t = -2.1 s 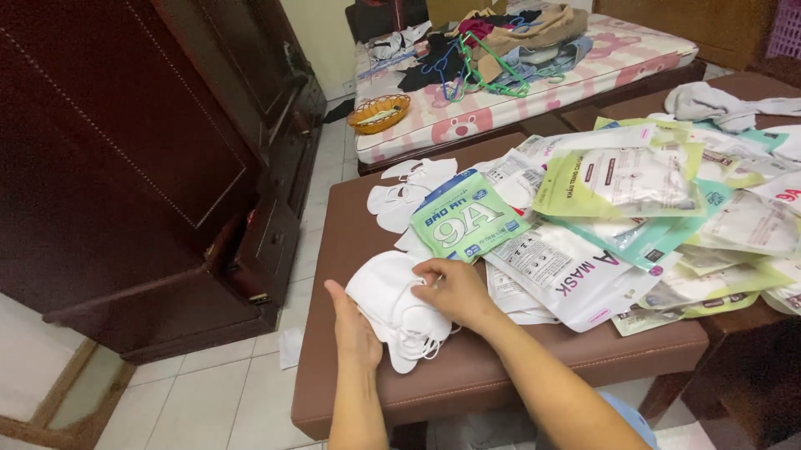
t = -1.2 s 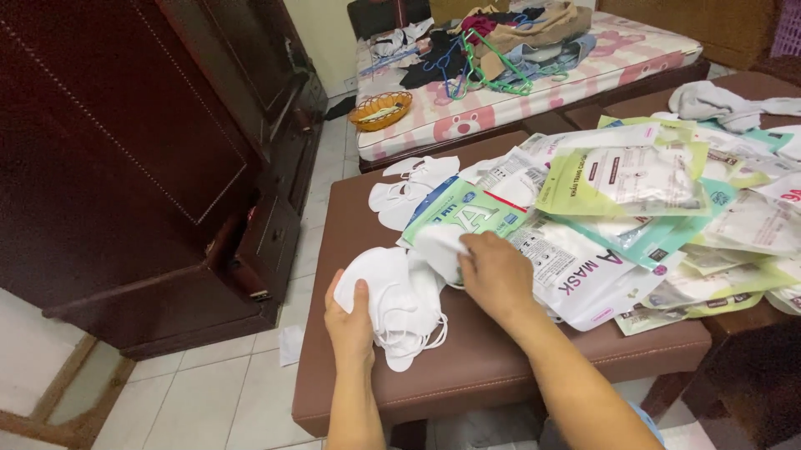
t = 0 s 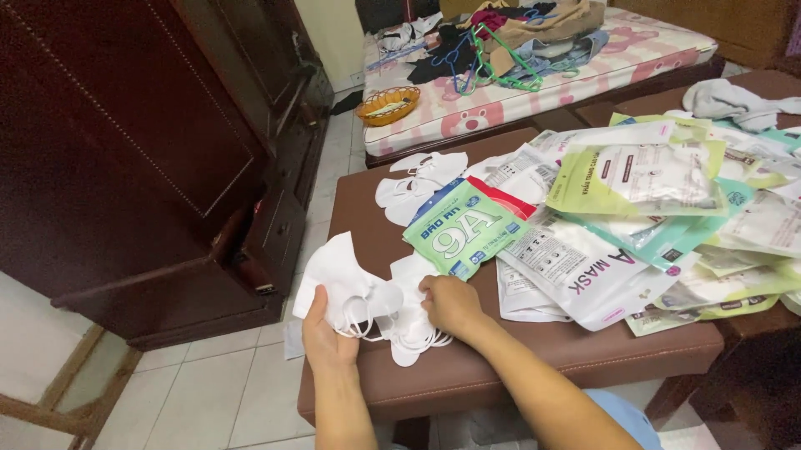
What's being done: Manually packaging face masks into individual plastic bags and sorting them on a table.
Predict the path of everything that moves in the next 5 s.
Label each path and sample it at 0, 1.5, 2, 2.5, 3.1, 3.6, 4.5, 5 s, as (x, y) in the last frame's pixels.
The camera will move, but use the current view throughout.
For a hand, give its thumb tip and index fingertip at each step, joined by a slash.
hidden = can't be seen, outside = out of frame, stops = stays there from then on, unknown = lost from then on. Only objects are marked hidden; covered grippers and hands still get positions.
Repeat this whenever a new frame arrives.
stack of white face masks: (343, 285) (342, 285) (326, 291) (338, 310) (323, 314) (315, 307) (329, 310) (325, 313)
white face mask: (416, 306) (416, 306) (412, 311) (362, 303) hidden hidden hidden hidden
white face mask: hidden hidden hidden hidden hidden hidden (410, 318) (412, 270)
left hand: (322, 287)/(332, 273) (334, 285)/(321, 285) (314, 294)/(304, 295) (311, 305)/(325, 299) (310, 313)/(302, 305) (305, 310)/(297, 304) (326, 306)/(261, 295) (318, 321)/(322, 311)

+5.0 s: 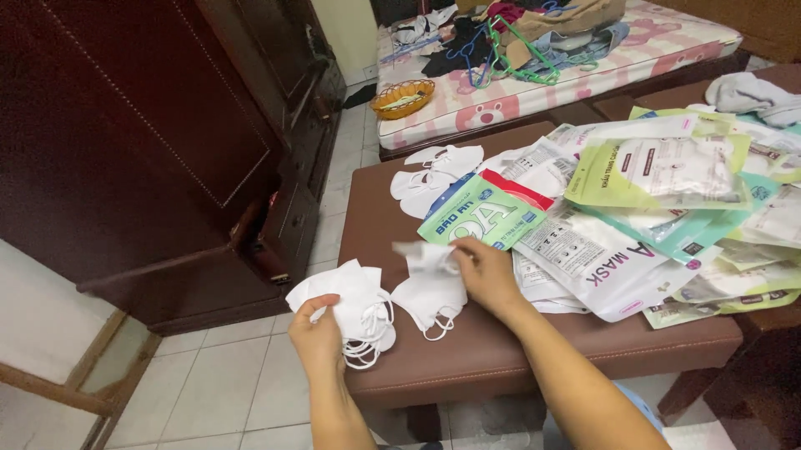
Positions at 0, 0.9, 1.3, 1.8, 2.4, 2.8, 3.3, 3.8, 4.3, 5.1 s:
stack of white face masks: (343, 300) (358, 296) (352, 298) (386, 302) (350, 295) (348, 295) (375, 300) (368, 306) (378, 313) (362, 280)
white face mask: (428, 300) (428, 300) (422, 296) (387, 287) hidden hidden hidden hidden hidden hidden
white face mask: hidden hidden hidden hidden (424, 290) (426, 270) (386, 296) hidden hidden hidden
left hand: (336, 308)/(340, 298) (340, 291)/(338, 286) (332, 292)/(330, 287) (350, 271)/(366, 276) (330, 285)/(323, 288) (334, 286)/(325, 289) (364, 284)/(355, 287) (350, 293)/(325, 279) (350, 298)/(366, 291) (361, 278)/(355, 274)
right hand: (458, 257)/(449, 251) (441, 307)/(424, 290) (446, 293)/(450, 304) (418, 297)/(403, 289) (440, 305)/(433, 300) (448, 253)/(445, 244) (422, 301)/(406, 291) (442, 304)/(440, 286) (461, 248)/(456, 240) (463, 288)/(451, 277)

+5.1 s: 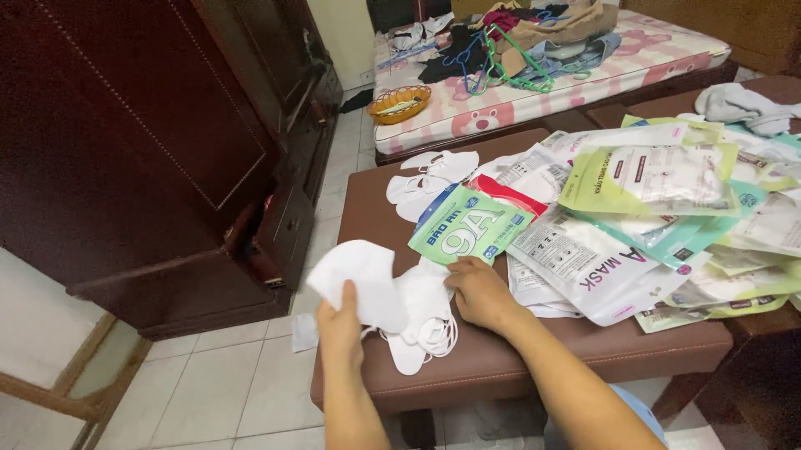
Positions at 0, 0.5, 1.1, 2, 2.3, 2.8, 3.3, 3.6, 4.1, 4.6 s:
stack of white face masks: (358, 283) (363, 293) (348, 299) (379, 299) (353, 301) (349, 292) (376, 290) (384, 293) (355, 291) (393, 298)
white face mask: hidden hidden hidden hidden (415, 311) (427, 266) hidden hidden hidden hidden
white face mask: hidden hidden hidden hidden hidden hidden hidden (435, 291) (456, 257) (404, 305)
left hand: (357, 280)/(350, 276) (356, 291)/(346, 276) (348, 296)/(285, 285) (364, 288)/(363, 285) (329, 301)/(284, 273) (333, 290)/(344, 280) (367, 284)/(362, 282) (373, 284)/(373, 281) (349, 286)/(350, 287) (382, 282)/(374, 279)
right hand: (457, 291)/(446, 280) (429, 300)/(441, 265) (421, 313)/(429, 285) (427, 275)/(422, 265) (422, 305)/(425, 281) (451, 253)/(454, 245) (421, 300)/(428, 266) (429, 304)/(429, 287) (499, 230)/(497, 224) (440, 277)/(436, 256)

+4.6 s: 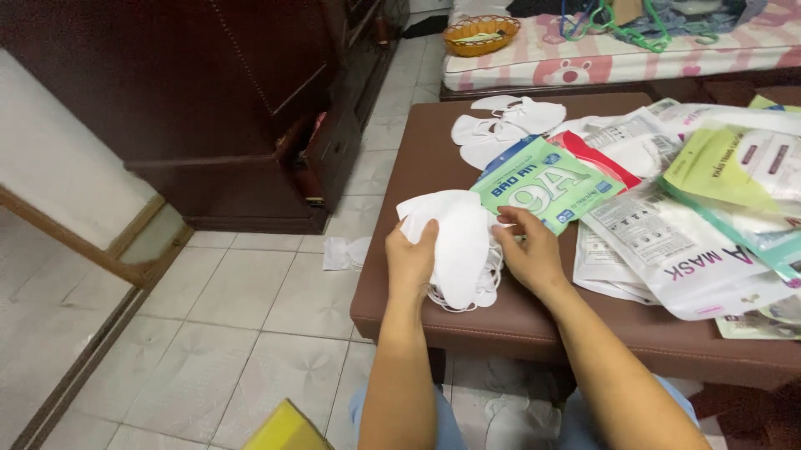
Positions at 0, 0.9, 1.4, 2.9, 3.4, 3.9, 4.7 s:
stack of white face masks: (451, 240) (428, 226) (458, 206) (444, 197) (463, 215) (449, 201) (456, 190)
bunch of green, blue and red 9A mask bags: (548, 184) (548, 184) (548, 184) (536, 189) (523, 188) (759, 83) outside
left hand: (443, 221)/(434, 217) (412, 215)/(408, 212) (440, 190)/(428, 195) (429, 184)/(427, 188) (455, 195)/(445, 204) (438, 186)/(432, 195) (446, 176)/(427, 205)
right hand: (501, 230)/(502, 207) (556, 222)/(563, 214) (513, 215)/(518, 200) (514, 157)/(544, 131) (521, 175)/(547, 158) (789, 71)/outside outside

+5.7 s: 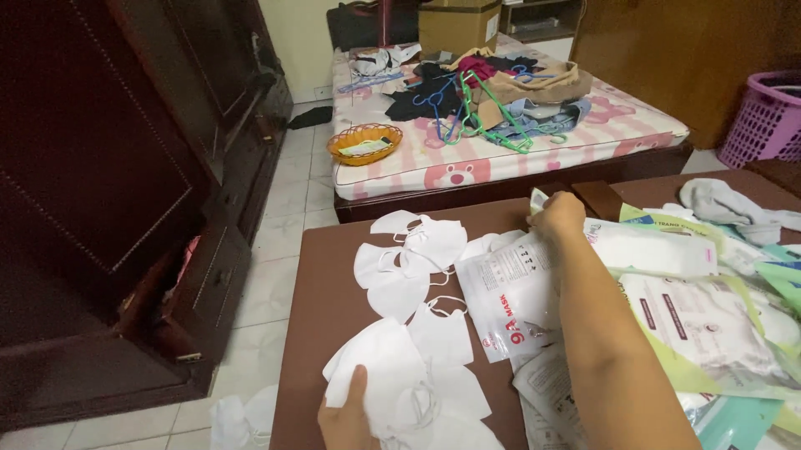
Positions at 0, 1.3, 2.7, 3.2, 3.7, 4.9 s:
stack of white face masks: (379, 375) (387, 380) (364, 370) (359, 384) (349, 417) (376, 421)
yellow-green mask packet: (688, 331) (691, 325) (712, 324) stops
white and pink 9A mask packet: (648, 250) (673, 256) (680, 262) stops
white face mask: (441, 335) (441, 335) (405, 340) hidden hidden hidden
white face mask: hidden hidden outside outside (459, 433) hidden
left hand: (361, 365)/(353, 368) (368, 368)/(365, 365) (339, 362)/(350, 352) (342, 381)/(343, 358) (335, 417)/(332, 398) (351, 403)/(366, 387)
right hand: (530, 220)/(544, 210) (561, 239)/(557, 234) (412, 331)/(419, 321) (445, 445)/(458, 388) (500, 407)/(495, 399) (419, 386)/(424, 382)

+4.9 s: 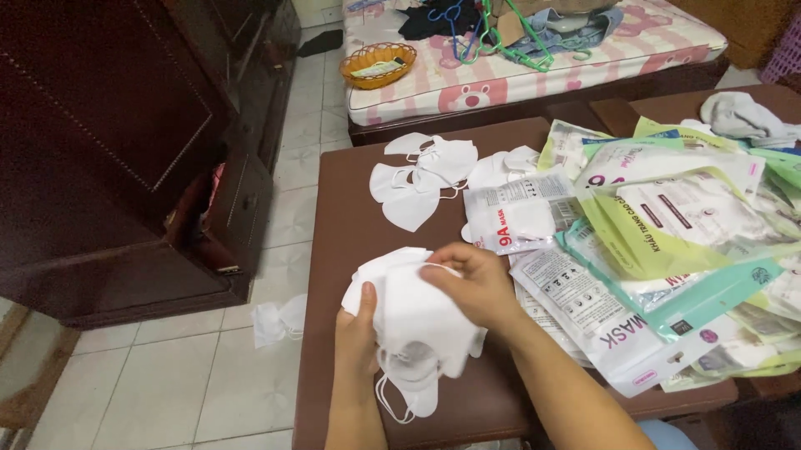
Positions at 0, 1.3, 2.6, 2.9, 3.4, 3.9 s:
stack of white face masks: (388, 300) (364, 324) (315, 335) (332, 332) (396, 333) (390, 332)
white face mask: hidden (453, 307) (426, 310) (437, 269) (400, 324) hidden
white face mask: hidden hidden hidden hidden (477, 339) (467, 301)
left hand: (368, 283)/(380, 277) (341, 329)/(355, 319) (289, 337)/(292, 326) (308, 331)/(310, 321) (376, 319)/(381, 312) (367, 317)/(371, 308)
right hand: (424, 270)/(428, 268) (465, 312)/(466, 283) (442, 291)/(445, 288) (468, 263)/(462, 272) (434, 279)/(428, 271) (472, 279)/(469, 270)

